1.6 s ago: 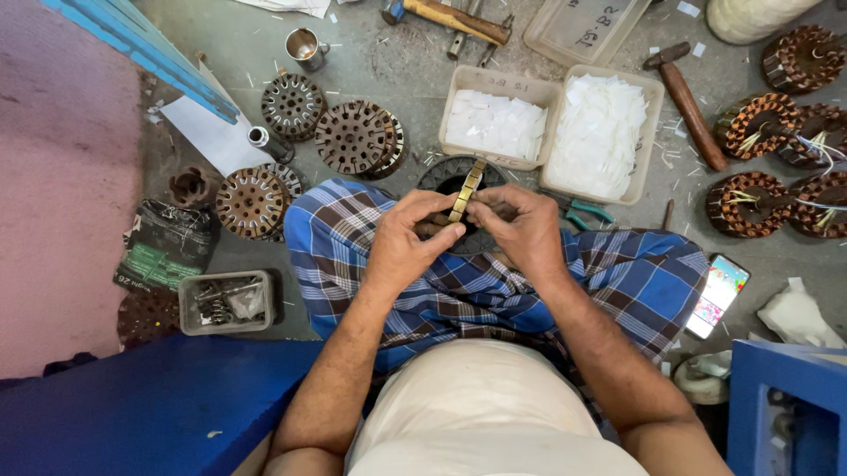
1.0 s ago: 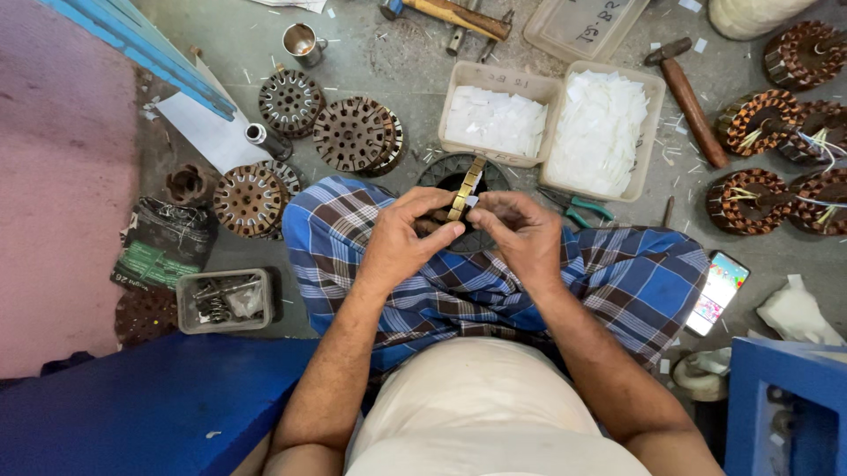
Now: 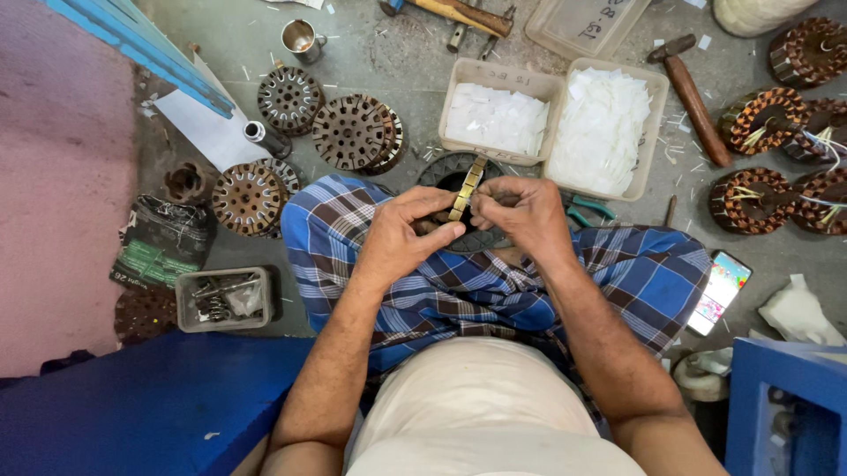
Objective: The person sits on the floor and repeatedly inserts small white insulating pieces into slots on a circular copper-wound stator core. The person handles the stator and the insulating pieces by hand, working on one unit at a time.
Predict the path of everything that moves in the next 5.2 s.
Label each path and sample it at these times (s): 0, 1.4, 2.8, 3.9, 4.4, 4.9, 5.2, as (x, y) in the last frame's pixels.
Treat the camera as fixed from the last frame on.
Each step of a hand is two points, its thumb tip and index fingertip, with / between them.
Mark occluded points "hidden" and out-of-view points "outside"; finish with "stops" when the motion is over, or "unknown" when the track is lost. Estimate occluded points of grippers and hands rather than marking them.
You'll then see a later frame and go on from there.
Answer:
small white insulating piece: hidden hidden hidden hidden (621, 156) (524, 233) (495, 258)
left hand: (462, 232)/(459, 199) (454, 230)/(451, 194) (456, 237)/(451, 200) (465, 230)/(448, 206) (465, 240)/(444, 210) (487, 253)/(494, 246) (489, 262)/(488, 257)
right hand: (479, 199)/(475, 196) (468, 205)/(468, 196) (469, 211)/(471, 201) (589, 168)/(598, 158) (620, 153)/(617, 145) (538, 240)/(527, 239) (506, 272)/(506, 253)

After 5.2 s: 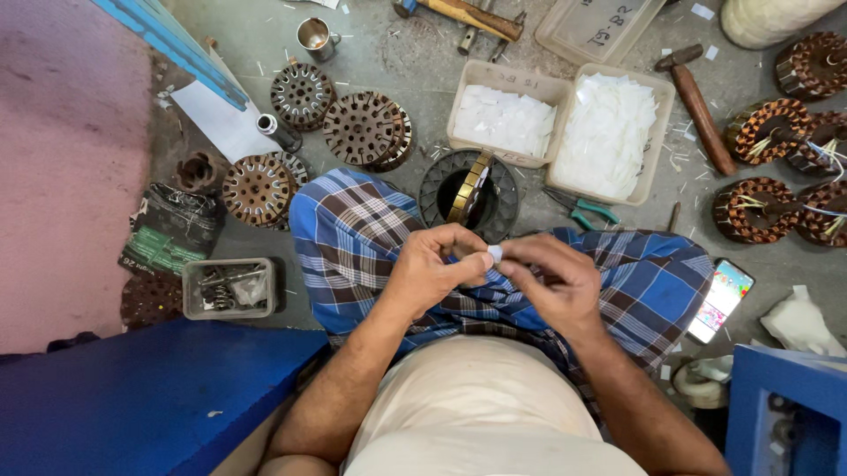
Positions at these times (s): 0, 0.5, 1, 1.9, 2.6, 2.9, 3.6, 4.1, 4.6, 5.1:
small white insulating piece: (495, 254) (482, 263) (479, 206) (473, 199) (472, 201) (477, 201) hidden hidden hidden hidden
left hand: (489, 258)/(488, 252) (479, 257)/(478, 255) (456, 223)/(445, 207) (459, 223)/(455, 194) (458, 214)/(459, 193) (461, 218)/(460, 195) (456, 215)/(456, 196) (457, 219)/(455, 196) (457, 214)/(449, 191) (463, 217)/(449, 201)
right hand: (505, 268)/(506, 249) (490, 264)/(490, 254) (487, 214)/(488, 203) (481, 212)/(486, 190) (482, 205)/(479, 199) (480, 201)/(477, 197) (475, 204)/(475, 198) (474, 211)/(474, 203) (473, 211)/(472, 198) (571, 164)/(577, 148)

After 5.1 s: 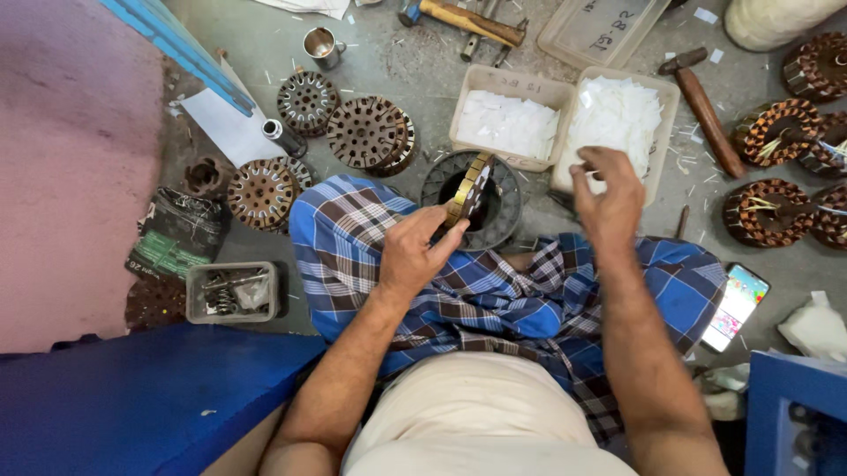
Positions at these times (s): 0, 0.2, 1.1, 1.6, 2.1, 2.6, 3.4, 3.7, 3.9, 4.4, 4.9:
small white insulating piece: hidden hidden hidden (492, 258) (482, 253) (474, 194) (476, 185) (476, 184) (477, 189) (474, 187) hidden
left hand: (467, 221)/(453, 206) (462, 212)/(452, 198) (460, 222)/(441, 202) (486, 261)/(485, 255) (475, 251)/(471, 247) (465, 214)/(460, 184) (462, 210)/(458, 180) (462, 210)/(458, 180) (462, 213)/(459, 179) stops
right hand: (575, 171)/(582, 155) (593, 169)/(606, 147) (591, 168)/(607, 145) (502, 260)/(504, 252) (485, 264)/(488, 243) (481, 196)/(481, 186) (482, 193)/(486, 184) (479, 191)/(484, 178) (484, 191)/(485, 183) (474, 190)/(477, 181) (473, 200)/(476, 191)

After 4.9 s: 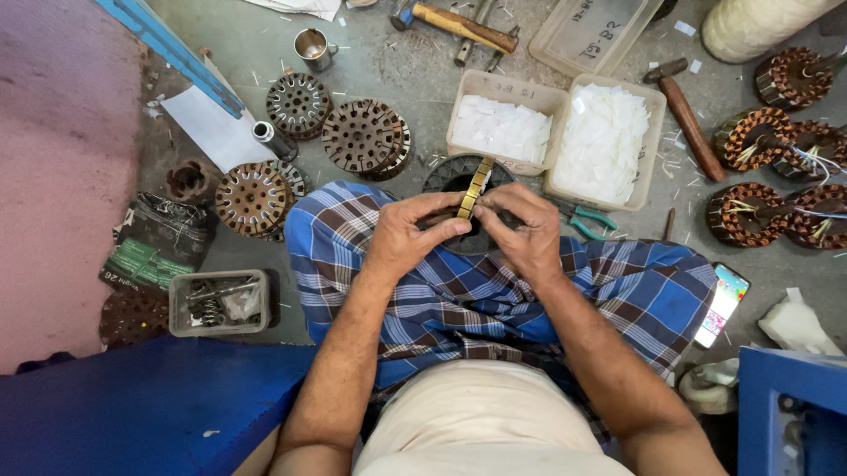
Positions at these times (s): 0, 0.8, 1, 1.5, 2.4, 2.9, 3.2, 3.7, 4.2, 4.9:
small white insulating piece: hidden hidden hidden hidden hidden (509, 260) (497, 270) (490, 210) (481, 199) (477, 196)
left hand: (466, 229)/(463, 194) (471, 223)/(459, 200) (470, 221)/(461, 199) (469, 229)/(458, 203) (471, 231)/(452, 202) (507, 264)/(504, 257) (494, 268)/(492, 265) (465, 224)/(461, 208) (467, 226)/(465, 196) (465, 224)/(465, 195)
right hand: (480, 210)/(482, 201) (583, 173)/(588, 158) (584, 181)/(597, 164) (583, 177)/(591, 169) (595, 169)/(598, 162) (517, 263)/(522, 259) (503, 274)/(507, 261) (499, 222)/(499, 205) (491, 206)/(487, 193) (484, 199)/(484, 194)

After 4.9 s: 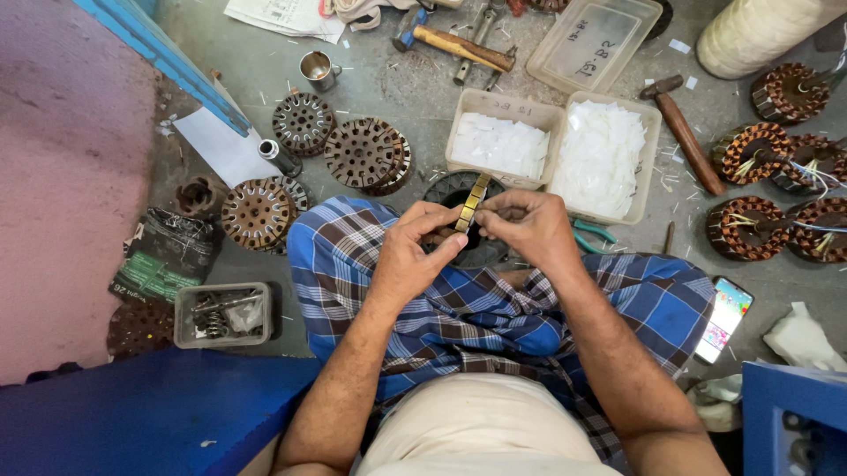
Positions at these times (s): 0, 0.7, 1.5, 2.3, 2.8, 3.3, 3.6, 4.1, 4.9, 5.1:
small white insulating piece: hidden hidden hidden hidden hidden hidden hidden (519, 271) (497, 295) (486, 287)
left hand: (464, 240)/(463, 212) (461, 234)/(463, 213) (465, 238)/(462, 214) (464, 237)/(459, 211) (461, 235)/(457, 211) (463, 234)/(456, 216) (473, 242)/(460, 215) (482, 269)/(489, 260) (488, 294)/(488, 288) (479, 281)/(479, 277)
right hand: (483, 215)/(483, 210) (483, 221)/(482, 212) (486, 224)/(485, 215) (483, 229)/(485, 219) (483, 232)/(481, 218) (586, 196)/(598, 175) (592, 188)/(595, 181) (537, 271)/(533, 264) (503, 291)/(510, 283) (491, 306)/(490, 277)

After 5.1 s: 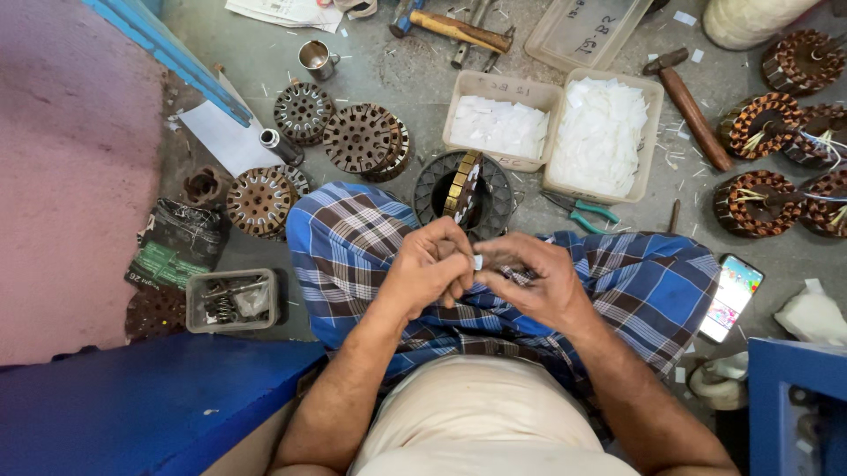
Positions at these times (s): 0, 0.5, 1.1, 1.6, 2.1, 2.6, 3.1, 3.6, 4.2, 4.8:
small white insulating piece: (478, 262) (467, 196) (465, 196) (465, 190) (468, 191) (468, 195) hidden hidden hidden hidden
left hand: (470, 257)/(470, 253) (451, 216)/(450, 188) (450, 216)/(450, 190) (450, 213)/(452, 188) (450, 215)/(453, 187) (450, 220)/(452, 191) (451, 222)/(449, 193) (452, 225)/(445, 194) (447, 222)/(443, 187) (455, 225)/(446, 201)
right hand: (482, 281)/(481, 252) (475, 203)/(474, 192) (472, 201)/(474, 187) (470, 199)/(475, 186) (472, 196)/(472, 184) (468, 200)/(470, 193) (469, 205)/(472, 194) (470, 209)/(472, 199) (464, 206)/(467, 193) (580, 164)/(591, 145)

